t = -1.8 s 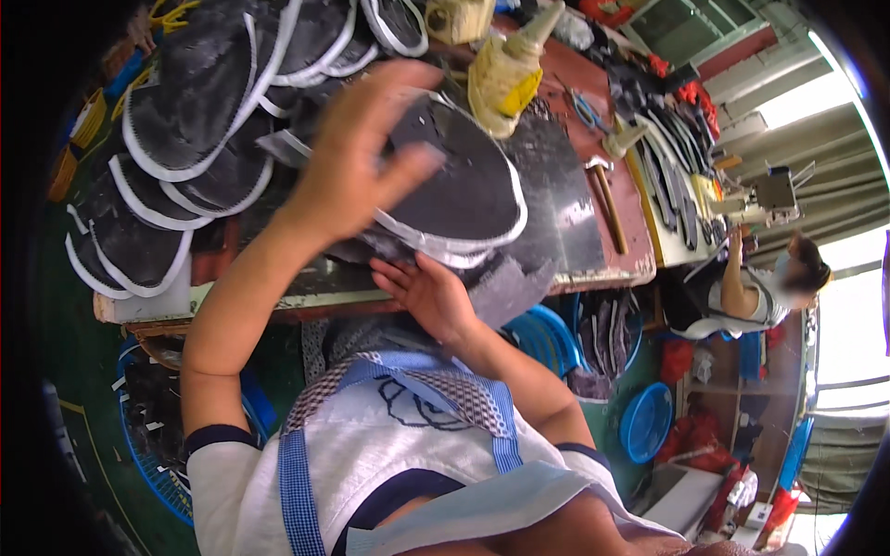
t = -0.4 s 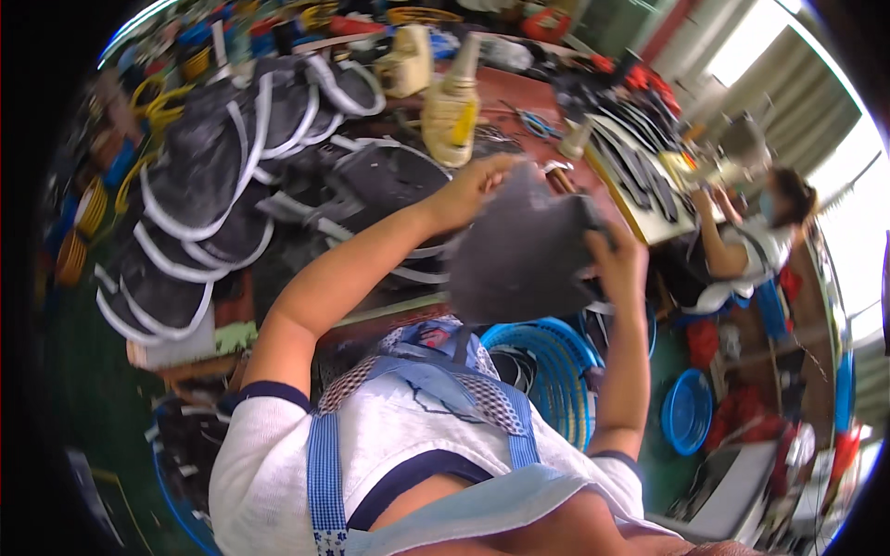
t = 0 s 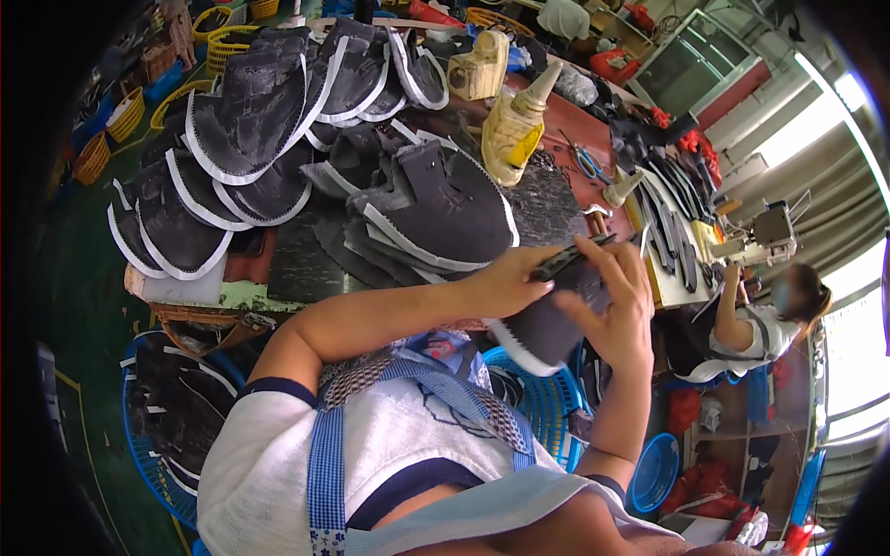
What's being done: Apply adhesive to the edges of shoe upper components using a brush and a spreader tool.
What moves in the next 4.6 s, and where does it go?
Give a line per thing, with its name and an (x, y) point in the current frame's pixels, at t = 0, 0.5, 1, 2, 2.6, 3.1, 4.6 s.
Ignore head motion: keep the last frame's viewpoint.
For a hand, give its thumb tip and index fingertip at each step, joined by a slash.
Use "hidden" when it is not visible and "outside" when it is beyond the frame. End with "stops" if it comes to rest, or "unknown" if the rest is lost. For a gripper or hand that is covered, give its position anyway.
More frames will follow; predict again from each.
stack of black shoe uppers: (431, 211) (431, 211) (479, 214) (457, 232) (540, 249) (481, 259) (409, 212)
black white-edged shoe upper: (556, 313) (461, 226) hidden hidden hidden hidden hidden
black white-edged shoe upper: hidden hidden (428, 173) (381, 160) (505, 133) hidden hidden
left hand: (565, 301)/(581, 251) (388, 144)/(384, 152) (406, 156)/(403, 143) (364, 151)/(343, 121) (528, 115)/(526, 95) (410, 202)/(394, 172) (411, 183)/(406, 147)
right hand: (573, 291)/(595, 237) (447, 187)/(439, 156) (496, 207)/(492, 179) (492, 210)/(478, 177) (612, 218)/(617, 179) (501, 221)/(486, 190) (421, 190)/(440, 154)

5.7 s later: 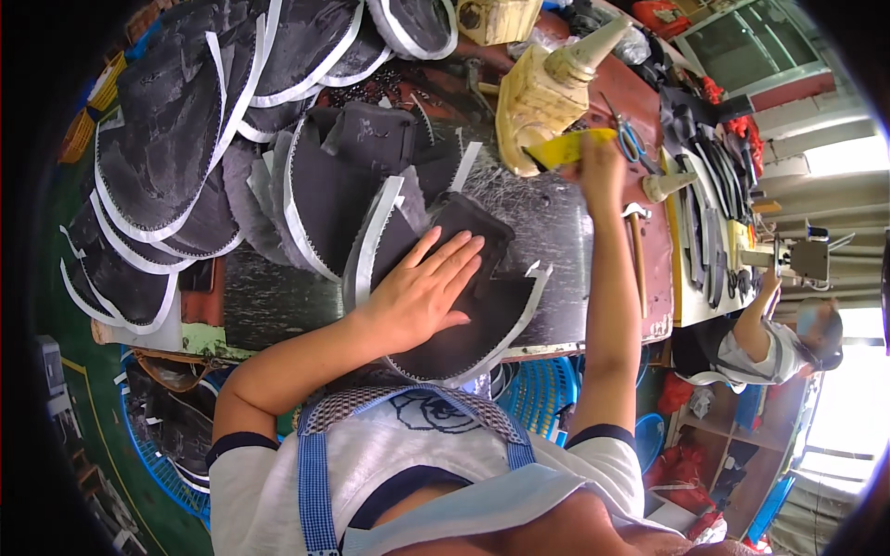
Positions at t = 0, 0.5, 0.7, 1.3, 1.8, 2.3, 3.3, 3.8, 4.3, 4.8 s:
yellow glue brush: (567, 147) (485, 168) (495, 148) (566, 224) (487, 233) (544, 137) (527, 322) (488, 331) (503, 371) (611, 237)
black white-edged shoe upper: (452, 299) (452, 299) (452, 299) (452, 299) (452, 299) (452, 299) (447, 295) (449, 289) (473, 245) (169, 381)
left hand: (465, 319)/(476, 259) (464, 318)/(472, 259) (466, 318)/(473, 259) (460, 314)/(468, 265) (414, 293)/(414, 238) (407, 310)/(412, 248) (401, 298)/(377, 246) (387, 284)/(396, 275) (409, 260)/(411, 247) (191, 433)/(180, 428)
right hand: (583, 137)/(576, 150) (495, 154)/(498, 151) (494, 150)/(496, 147) (566, 212)/(560, 215) (481, 237)/(490, 227) (546, 131)/(548, 142) (518, 328)/(514, 322) (494, 357)/(474, 341) (503, 379)/(487, 361) (623, 236)/(623, 220)

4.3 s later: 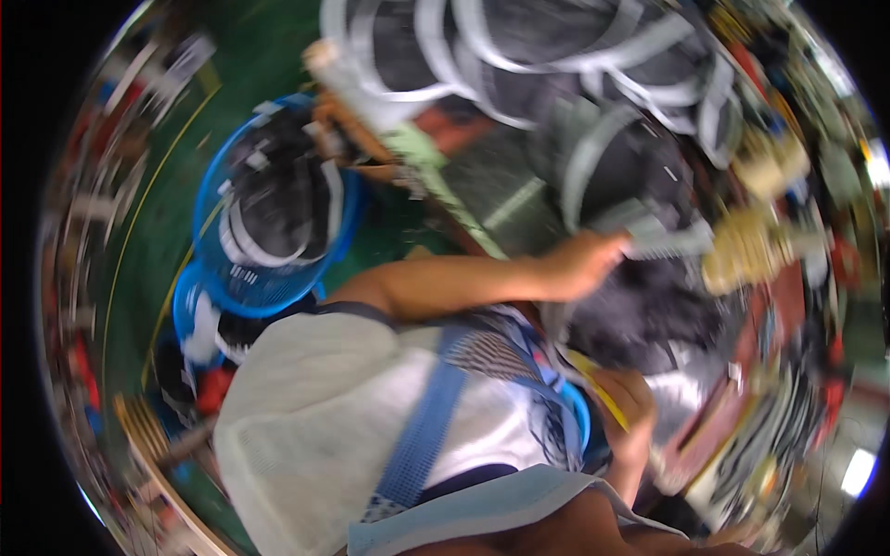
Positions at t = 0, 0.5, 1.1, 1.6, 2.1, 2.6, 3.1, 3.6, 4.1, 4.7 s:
yellow glue brush: (601, 392) (730, 369) (749, 281) (698, 278) (692, 288) (701, 324) (683, 299) (724, 245) (741, 303) (651, 354)
black white-edged shoe upper: (654, 292) (310, 150) hidden hidden hidden hidden hidden hidden hidden hidden
left hand: (617, 258)/(624, 252) (280, 199)/(277, 187) (615, 346)/(658, 327) (611, 310)/(640, 286) (612, 308)/(639, 285) (616, 292)/(640, 283) (599, 263)/(636, 230) (598, 265)/(644, 236) (624, 243)/(660, 196) (611, 254)/(640, 227)
right hand: (595, 398)/(601, 374) (738, 374)/(743, 366) (747, 276)/(737, 282) (686, 272)/(699, 270) (693, 285)/(691, 283) (701, 314)/(690, 313) (682, 294)/(684, 294) (725, 240)/(723, 254) (757, 302)/(742, 301) (645, 356)/(645, 350)

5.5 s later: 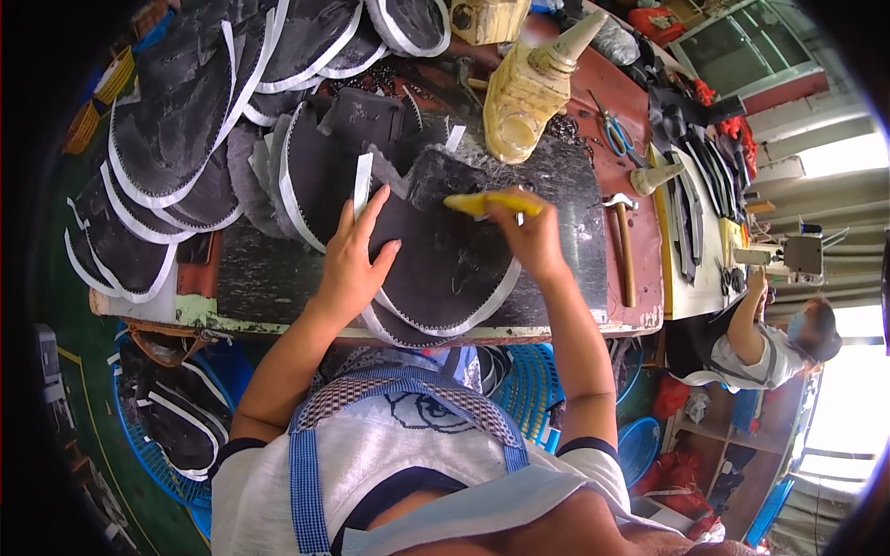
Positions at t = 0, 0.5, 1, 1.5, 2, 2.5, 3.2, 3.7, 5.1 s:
yellow glue brush: (492, 204) (563, 135) (441, 258) (472, 275) (483, 305) (581, 234) (536, 124) (486, 170) (549, 132)
black white-edged shoe upper: (438, 250) (435, 253) (439, 253) (434, 239) (427, 242) (162, 342) hidden hidden hidden
left hand: (393, 243)/(386, 187) (363, 243)/(364, 226) (366, 235)/(362, 227) (361, 221)/(354, 215) (356, 217)/(351, 208) (169, 401)/(167, 404) (444, 277)/(470, 231) (420, 262)/(436, 221) (382, 259)/(378, 203)
right hand: (500, 195)/(495, 193) (557, 132)/(554, 139) (451, 257)/(436, 247) (480, 285)/(462, 272) (495, 303)/(485, 294) (610, 237)/(595, 225) (545, 121)/(542, 133) (475, 170)/(479, 164) (543, 125)/(542, 142)

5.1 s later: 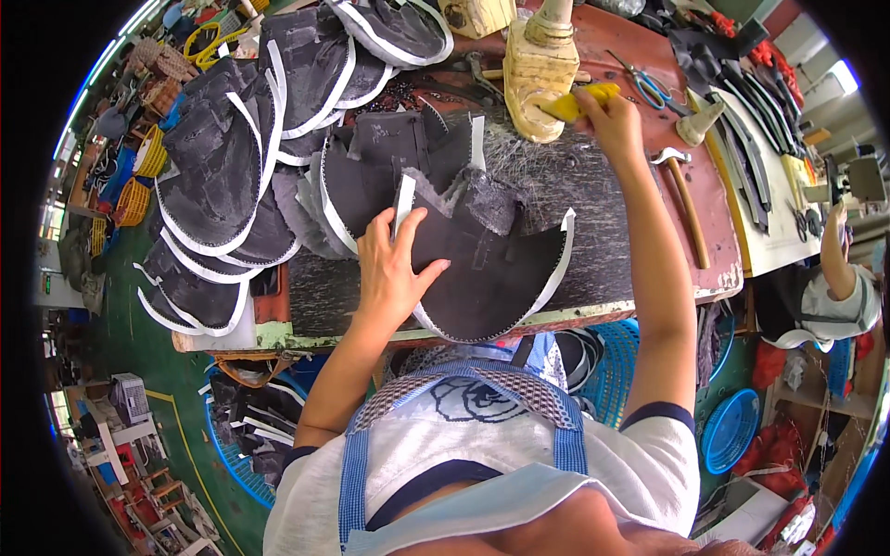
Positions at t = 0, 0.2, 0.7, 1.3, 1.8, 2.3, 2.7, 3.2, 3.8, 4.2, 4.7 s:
yellow glue brush: (577, 101) (559, 97) (564, 260) (555, 97) (479, 222) (542, 320) (595, 221) (591, 104) (549, 137) (505, 146) (536, 169)
black white-edged shoe upper: (480, 264) (480, 264) (480, 264) (492, 259) (492, 264) (493, 247) (404, 199) (301, 436) hidden hidden hidden
left hand: (440, 262)/(421, 210) (448, 261)/(433, 209) (449, 260)/(433, 211) (427, 246)/(408, 208) (419, 245)/(418, 241) (413, 229)/(406, 224) (325, 277)/(318, 271) (274, 457)/(264, 464) (471, 246)/(481, 201) (466, 246)/(477, 204) (468, 245)/(477, 207)
right hand: (568, 96)/(575, 113) (560, 94)/(570, 106) (563, 260)/(562, 258) (560, 96)/(570, 102) (487, 231)/(480, 221) (554, 319)/(533, 305) (604, 224)/(598, 220) (596, 94)/(608, 118) (562, 121)/(546, 129) (497, 147)/(501, 148) (541, 157)/(540, 171)

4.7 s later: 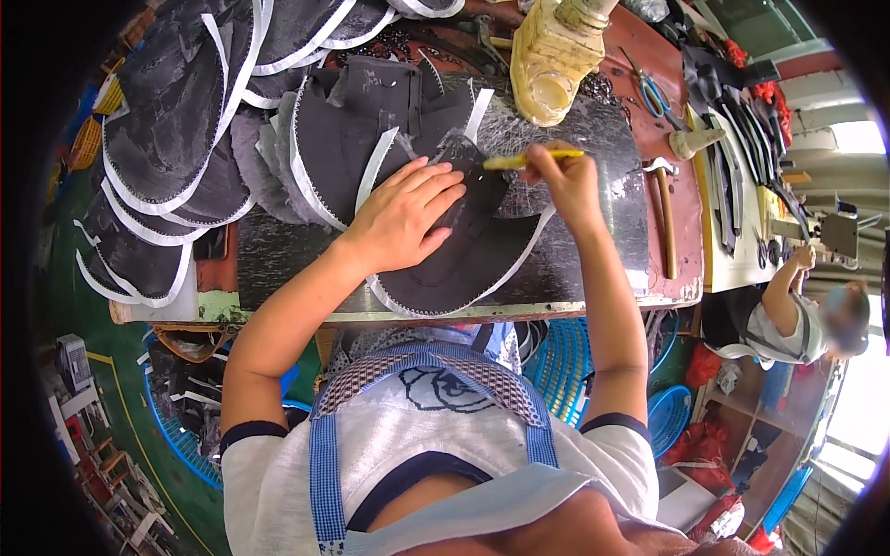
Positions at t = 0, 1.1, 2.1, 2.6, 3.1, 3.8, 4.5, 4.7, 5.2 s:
yellow glue brush: (533, 158) (608, 144) (600, 143) (610, 148) (612, 151) (601, 92) (557, 164) (512, 244) (591, 86)
black white-edged shoe upper: (448, 234) (448, 234) (448, 234) (448, 234) (448, 234) (448, 234) (448, 234) (448, 234) (456, 213)
left hand: (444, 230)/(462, 190) (571, 482)/(660, 423) (531, 469)/(570, 441) (498, 432)/(542, 413) (400, 228)/(398, 143) (414, 228)/(403, 165) (418, 238)/(399, 165) (417, 239)/(394, 165) (379, 205)/(378, 192)
right hand: (541, 148)/(535, 161) (633, 152)/(615, 143) (626, 151)/(609, 143) (634, 154)/(615, 148) (639, 157)/(619, 151) (610, 85)/(603, 95) (541, 188)/(540, 188) (521, 231)/(519, 229) (584, 82)/(584, 95)

